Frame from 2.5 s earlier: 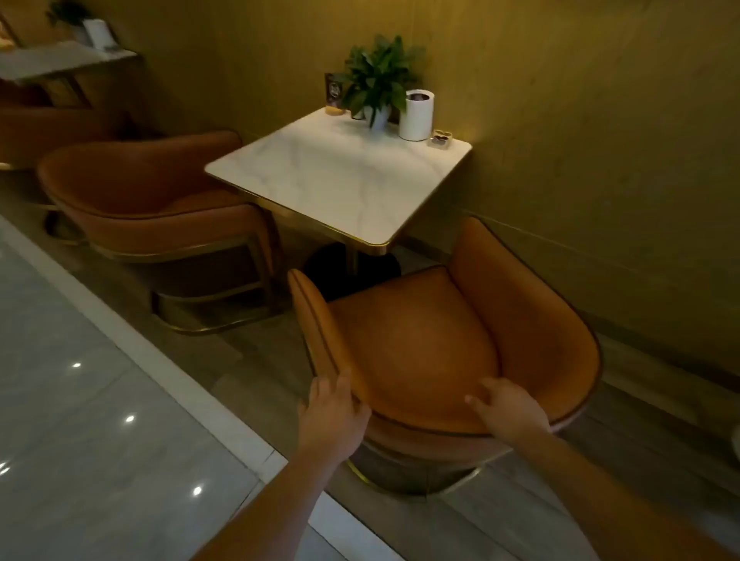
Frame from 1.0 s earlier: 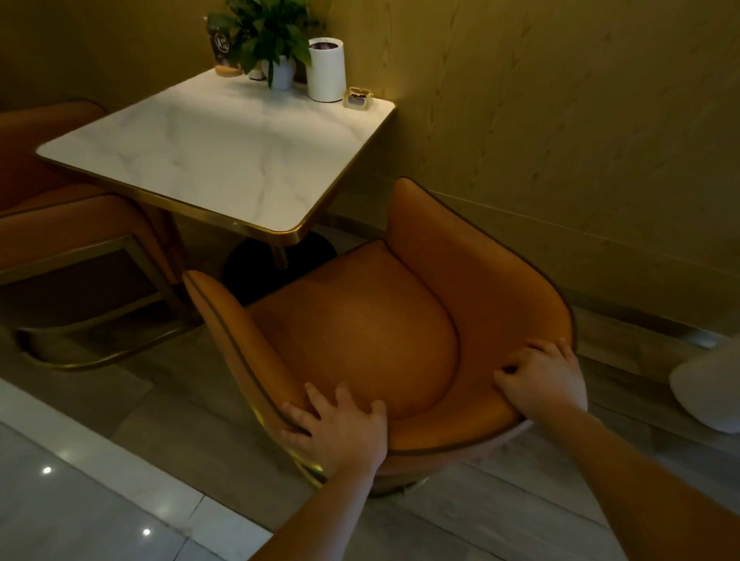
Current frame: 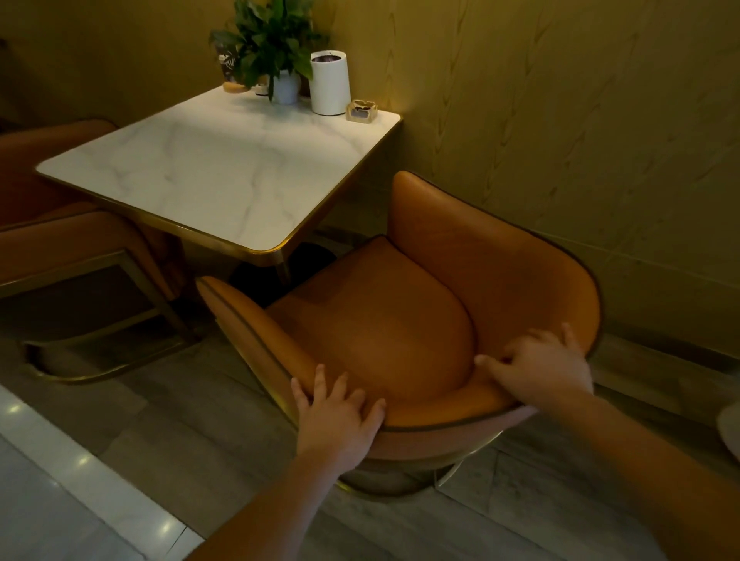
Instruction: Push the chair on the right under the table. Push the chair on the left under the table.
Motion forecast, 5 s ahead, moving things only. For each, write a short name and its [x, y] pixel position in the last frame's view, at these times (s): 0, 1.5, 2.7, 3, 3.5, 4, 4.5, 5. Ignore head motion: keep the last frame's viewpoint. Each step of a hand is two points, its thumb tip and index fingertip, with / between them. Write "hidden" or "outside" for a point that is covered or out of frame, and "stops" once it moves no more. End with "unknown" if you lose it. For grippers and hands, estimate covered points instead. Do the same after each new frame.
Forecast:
orange leather armchair: [399, 335] [431, 293] [436, 289] [430, 265] stops
left hand: [386, 397]/[370, 401] [451, 312]/[437, 332] [438, 281]/[417, 278] [403, 240]/[385, 215] [287, 188]/[261, 159] outside outside outside
right hand: [479, 350]/[492, 363] [523, 272]/[526, 281] [523, 255]/[523, 262] [466, 243]/[475, 247] [363, 175]/[367, 164] [97, 137]/[127, 132] outside outside

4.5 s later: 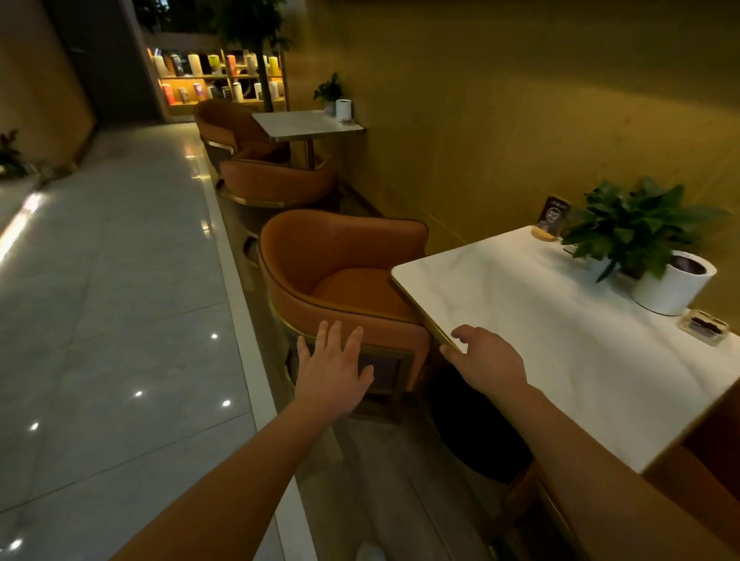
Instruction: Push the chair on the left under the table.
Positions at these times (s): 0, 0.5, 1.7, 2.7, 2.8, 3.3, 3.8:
orange leather armchair: [347, 289] [347, 289] [344, 286] [354, 267] [357, 264] [372, 255] [385, 249]
left hand: [374, 358]/[357, 321] [306, 277]/[296, 254] [284, 269]/[287, 263] [299, 240]/[305, 237] [302, 236]/[308, 233] [323, 223]/[330, 218] [337, 214]/[345, 210]
right hand: [440, 340]/[451, 336] [357, 269]/[367, 265] [314, 287]/[319, 304] [325, 263]/[326, 276] [327, 260]/[328, 272] [343, 246]/[344, 258] [354, 236]/[356, 247]

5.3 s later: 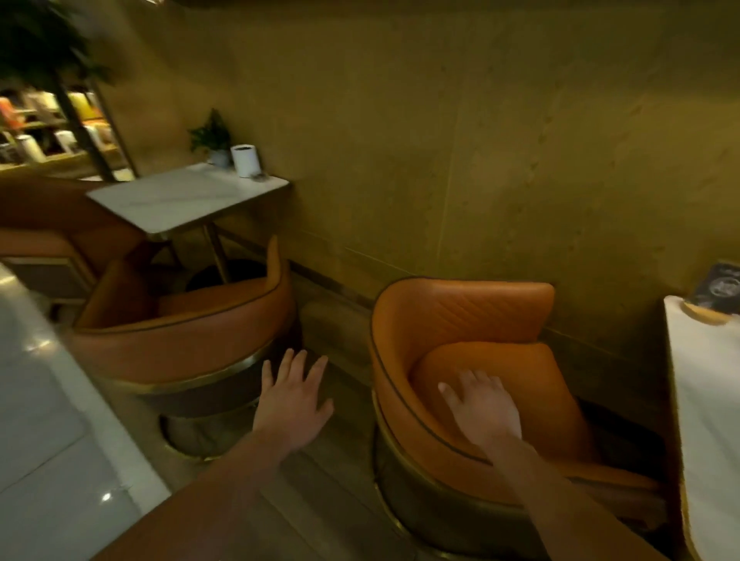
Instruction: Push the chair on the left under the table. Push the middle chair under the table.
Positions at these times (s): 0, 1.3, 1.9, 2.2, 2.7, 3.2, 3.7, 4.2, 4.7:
orange leather armchair: [185, 330] [185, 330] [185, 308] [188, 311] [199, 311] [227, 304] [250, 291] [267, 282] [280, 272]
left hand: [330, 392]/[321, 348] [69, 317]/[63, 290] [105, 306]/[112, 296] [95, 319]/[114, 317] [126, 315]/[138, 319] [144, 297]/[161, 299] [177, 285]/[190, 284] [207, 275]/[217, 275] [228, 266]/[234, 265]
right hand: [442, 380]/[454, 365] [158, 291]/[180, 283] [156, 296]/[180, 304] [157, 305]/[179, 315] [186, 302]/[203, 306] [233, 287]/[247, 291] [258, 273]/[270, 277] [283, 258]/[293, 261] [302, 247]/[312, 243]

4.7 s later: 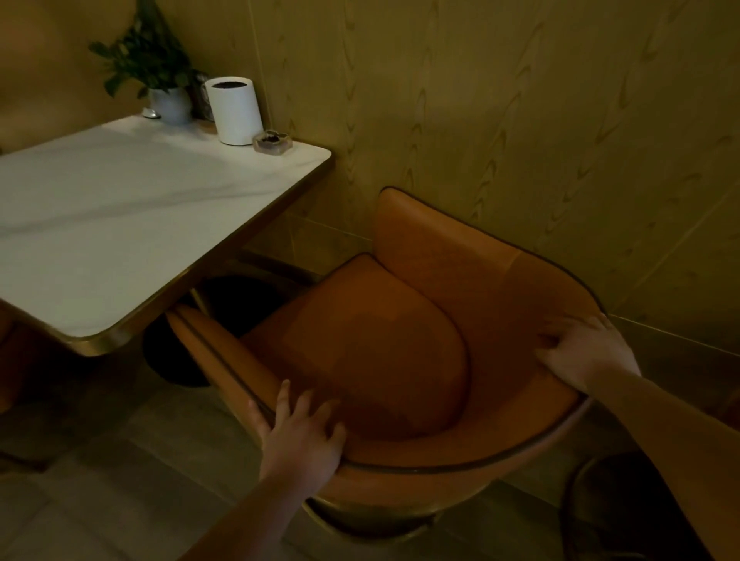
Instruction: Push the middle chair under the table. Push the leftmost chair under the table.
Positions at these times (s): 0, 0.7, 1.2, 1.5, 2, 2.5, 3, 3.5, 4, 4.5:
orange leather armchair: [387, 353] [394, 357] [403, 327] stops
orange leather armchair: [21, 359] [21, 359] [21, 359] [21, 359] [21, 359] [21, 359] [21, 359] [21, 359] outside outside
left hand: [339, 417]/[336, 393] [345, 416]/[332, 382] [123, 535]/[124, 416] outside unknown
right hand: [530, 343]/[531, 321] [528, 343]/[538, 334] [386, 382]/[396, 324] outside unknown

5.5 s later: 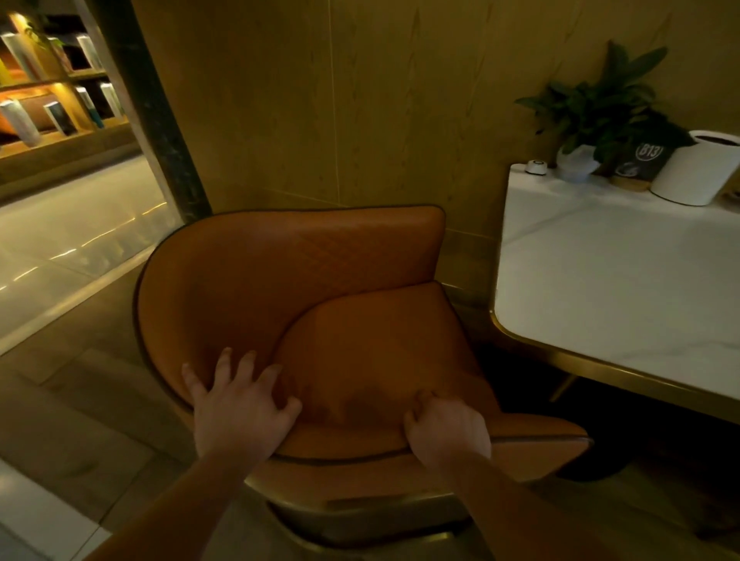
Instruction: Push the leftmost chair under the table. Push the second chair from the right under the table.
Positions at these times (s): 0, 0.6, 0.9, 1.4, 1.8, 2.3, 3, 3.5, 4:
orange leather armchair: [341, 347] [337, 316] [334, 304] [339, 293] [345, 282] [346, 284] stops
left hand: [295, 391]/[279, 368] [289, 328]/[278, 312] [292, 308]/[282, 296] [302, 279]/[291, 273] [303, 267]/[294, 262] [300, 268]/[293, 265] [185, 193]/[194, 171] [219, 187]/[223, 169] [247, 181]/[260, 172]
right hand: [409, 398]/[414, 413] [383, 343]/[390, 347] [383, 322]/[388, 328] [384, 295]/[388, 301] [385, 286]/[384, 291] [385, 285]/[389, 290] [298, 216]/[319, 222] [292, 231]/[302, 241] [280, 232]/[290, 243]

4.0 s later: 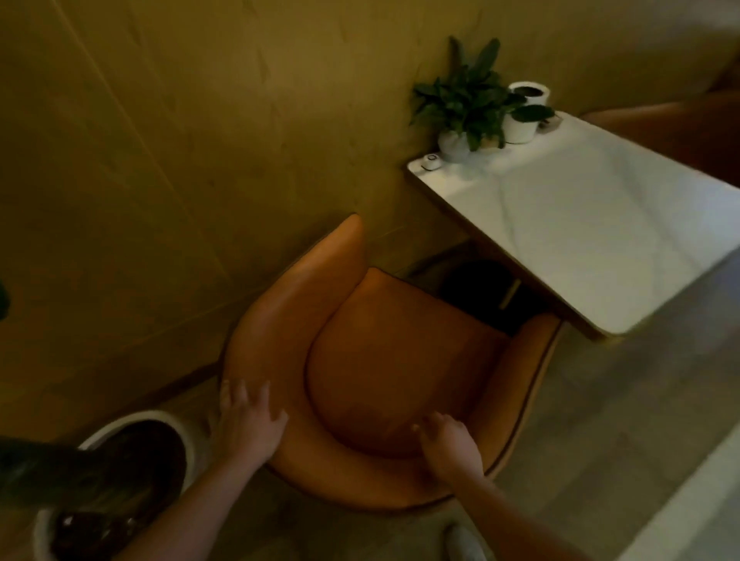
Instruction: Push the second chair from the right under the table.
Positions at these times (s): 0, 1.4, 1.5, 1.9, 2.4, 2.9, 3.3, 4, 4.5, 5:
orange leather armchair: [387, 370] [383, 353] [383, 352] [383, 341] [385, 318] [389, 313] [390, 306] stops
left hand: [282, 406]/[263, 377] [291, 364]/[282, 337] [292, 361]/[283, 336] [294, 339]/[287, 312] [301, 298]/[298, 275] [311, 289]/[308, 268] [311, 280]/[310, 258] [309, 275]/[310, 255] [307, 277]/[308, 258] [310, 279]/[307, 271]
right hand: [416, 424]/[418, 420] [379, 416]/[381, 436] [378, 413]/[378, 434] [369, 390]/[367, 410] [364, 350]/[369, 358] [374, 339]/[389, 336] [371, 331]/[377, 337] [366, 325]/[371, 332] [365, 326]/[367, 337] [359, 329]/[373, 331]

